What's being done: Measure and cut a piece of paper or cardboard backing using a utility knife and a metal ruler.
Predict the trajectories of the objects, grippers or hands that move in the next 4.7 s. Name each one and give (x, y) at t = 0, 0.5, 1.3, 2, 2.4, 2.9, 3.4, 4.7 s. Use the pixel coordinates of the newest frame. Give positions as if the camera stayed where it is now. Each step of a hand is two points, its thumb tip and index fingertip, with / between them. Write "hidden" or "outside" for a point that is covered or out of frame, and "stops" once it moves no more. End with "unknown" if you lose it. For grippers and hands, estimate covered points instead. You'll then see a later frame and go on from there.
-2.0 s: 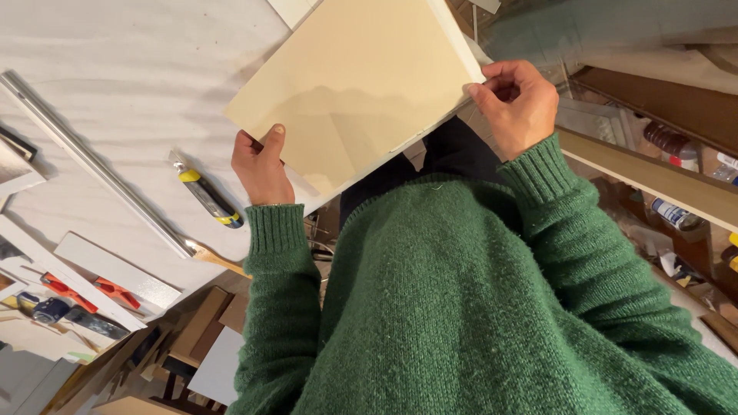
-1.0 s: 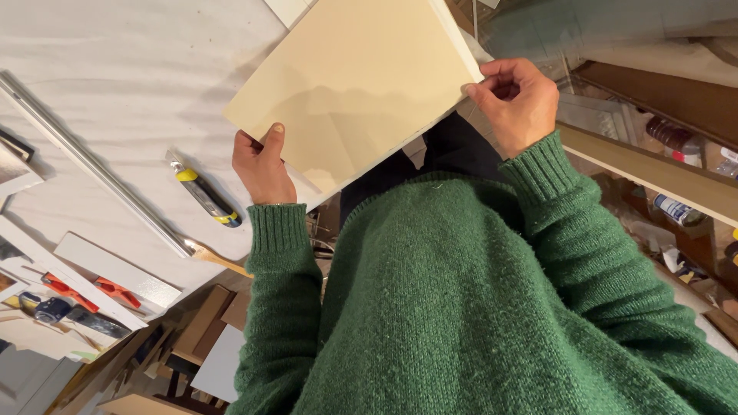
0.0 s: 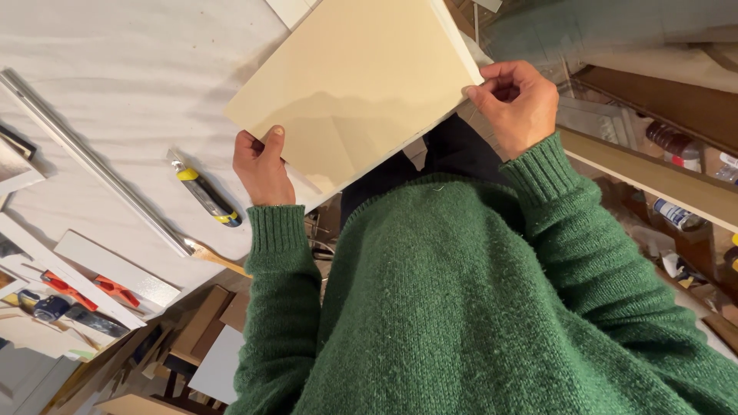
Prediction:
beige cardboard sheet: (355, 81) (348, 84) (351, 98) stops
long metal ruler: (96, 161) (96, 161) (104, 160) (106, 166) (366, 160) (166, 74) (279, 81) (369, 54)
yellow and black utility knife: (206, 193) (206, 193) (206, 193) (206, 193) (206, 193) (206, 193) (206, 193) (457, 88)
left hand: (277, 129)/(270, 129) (275, 132)/(269, 134) (140, 176)/(100, 165) (81, 158)/(94, 154) (369, 156)/(366, 162) (251, 100)/(216, 44) (171, 78)/(161, 68) (383, 76)/(360, 44)
right hand: (471, 90)/(484, 74) (473, 88)/(485, 72) (541, 74)/(538, 76) (508, 104)/(502, 96) (444, 57)/(411, 62) (349, 195)/(342, 149) (421, 171)/(413, 174) (436, 133)/(457, 110)

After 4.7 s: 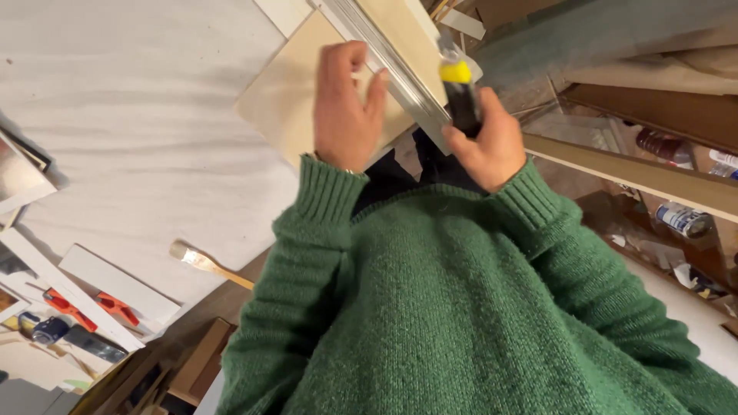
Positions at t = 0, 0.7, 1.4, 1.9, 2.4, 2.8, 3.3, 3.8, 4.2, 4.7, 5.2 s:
beige cardboard sheet: (344, 83) (344, 73) (347, 73) (352, 77) (357, 74) (354, 75) (350, 75) (348, 73) (343, 72) (336, 70) (335, 71)
long metal ruler: (378, 58) (380, 47) (394, 44) (406, 48) (411, 46) (410, 45) (409, 43) (407, 41) (400, 38) stops
yellow and black utility knife: (460, 92) (478, 96) (493, 86) (520, 86) (501, 107) (500, 104) (498, 99) (499, 91) outside outside outside
left hand: (391, 78)/(369, 49) (384, 38)/(358, 8) (401, 52)/outside (418, 75)/(380, 3) (414, 84)/(388, 24) (411, 84)/(396, 23) (414, 84)/(395, 19) (413, 83)/(392, 15) stops
right hand: (442, 132)/(461, 110) (447, 130)/(462, 117) (455, 123)/(472, 111) (516, 126)/(527, 98) (496, 136)/(502, 101) (499, 134)/(499, 101) (506, 132)/(503, 96) (507, 127)/(504, 90) (438, 33)/outside (424, 20)/outside (422, 17)/outside

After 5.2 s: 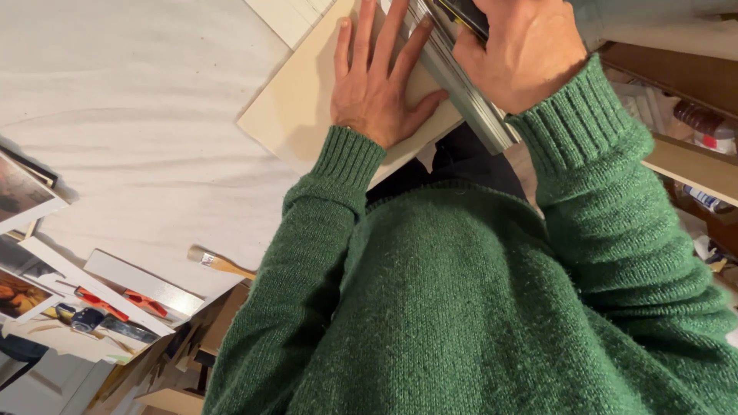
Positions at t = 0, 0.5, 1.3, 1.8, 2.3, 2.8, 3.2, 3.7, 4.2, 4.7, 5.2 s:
beige cardboard sheet: (362, 90) (366, 91) (383, 93) (380, 93) (372, 94) (345, 92) (356, 90) (356, 94) (355, 97) (351, 89) (357, 91)
long metal ruler: (435, 51) (444, 53) (451, 57) (451, 56) (448, 61) (434, 64) (442, 57) (455, 56) (469, 54) (462, 43) (472, 51)
yellow and black utility knife: (466, 14) (502, 28) (543, 129) (551, 117) (513, 75) (470, 28) (521, 35) (600, 50) (505, 4) outside (513, 38)
right hand: (466, 29)/(471, 3) (506, 48)/(515, 16) (542, 150)/(549, 111) (548, 139)/(557, 104) unknown

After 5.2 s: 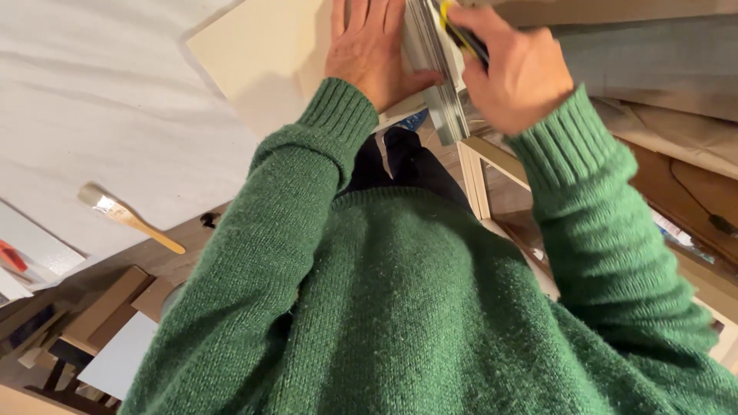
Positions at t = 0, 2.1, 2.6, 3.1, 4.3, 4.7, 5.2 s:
yellow and black utility knife: (466, 37) (480, 27) (475, 31) (476, 29) (470, 31) (474, 39) (478, 42)
right hand: (480, 54)/(463, 19) (436, 54)/(467, 35) (438, 53)/(471, 32) (446, 54)/(471, 32) (441, 64)/(465, 54) (441, 66)/(465, 61) (438, 61)/(461, 57)

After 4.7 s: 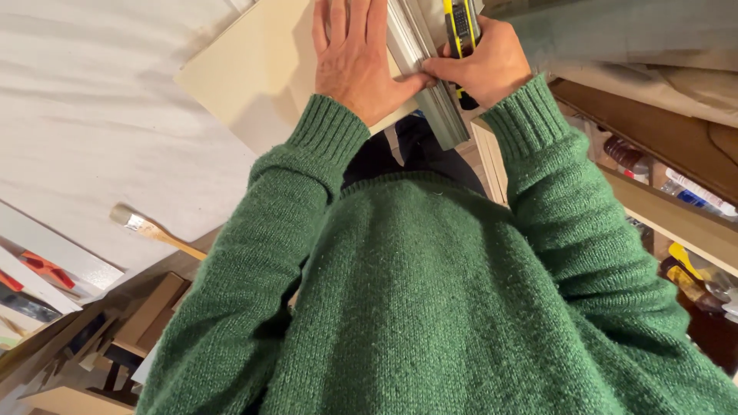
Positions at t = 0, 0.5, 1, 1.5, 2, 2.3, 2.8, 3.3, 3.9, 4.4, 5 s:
beige cardboard sheet: (306, 69) (303, 71) (299, 74) (317, 70) (328, 66) (329, 64) (325, 57) stops
long metal ruler: (415, 55) (419, 58) (420, 66) (410, 53) (415, 54) (413, 51) (401, 43) stops
yellow and black utility knife: (461, 32) (465, 35) (497, 39) (471, 50) (478, 52) (482, 48) (499, 43) (489, 12) (489, 16) (500, 69) (522, 91)
right hand: (430, 64)/(455, 55) (426, 59)/(449, 52) (461, 47)/(469, 41) (453, 76)/(453, 62) (447, 86)/(447, 72) (454, 75)/(462, 63) (466, 63)/(484, 56) (456, 10)/(471, 8) (454, 24)/(472, 20) (468, 97)/(482, 87) (489, 108)/(504, 107)

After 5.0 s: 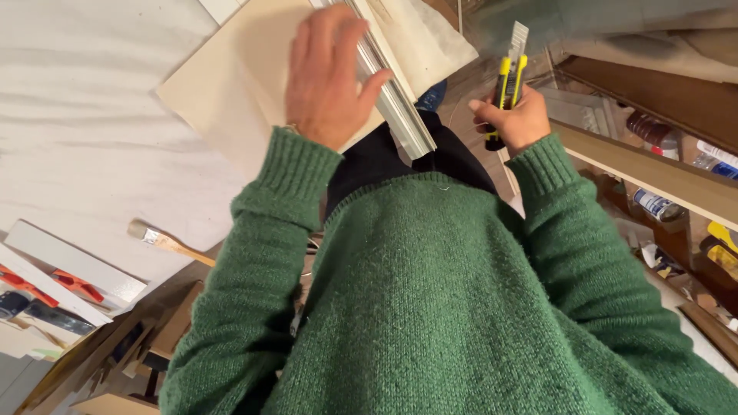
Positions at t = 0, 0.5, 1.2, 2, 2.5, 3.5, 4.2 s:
beige cardboard sheet: (283, 81) (268, 81) (265, 78) (265, 76) (249, 74) (241, 81) (244, 81)
long metal ruler: (364, 55) (356, 57) (351, 56) (350, 51) (339, 52) stops
yellow and black utility knife: (507, 86) (434, 127) (423, 130) (421, 132) (389, 58) (353, 26) (408, 135)
left hand: (391, 79)/(364, 33) (363, 102)/(335, 34) (368, 117)/(339, 32) (370, 115)/(339, 31) (365, 117)/(335, 32) (367, 113)/(319, 20) (368, 106)/(315, 23)
right hand: (475, 107)/(491, 104) (435, 145)/(442, 114) (429, 155)/(430, 112) (429, 158)/(429, 115) (396, 90)/(400, 41) (365, 58)/(364, 10) (415, 160)/(415, 122)

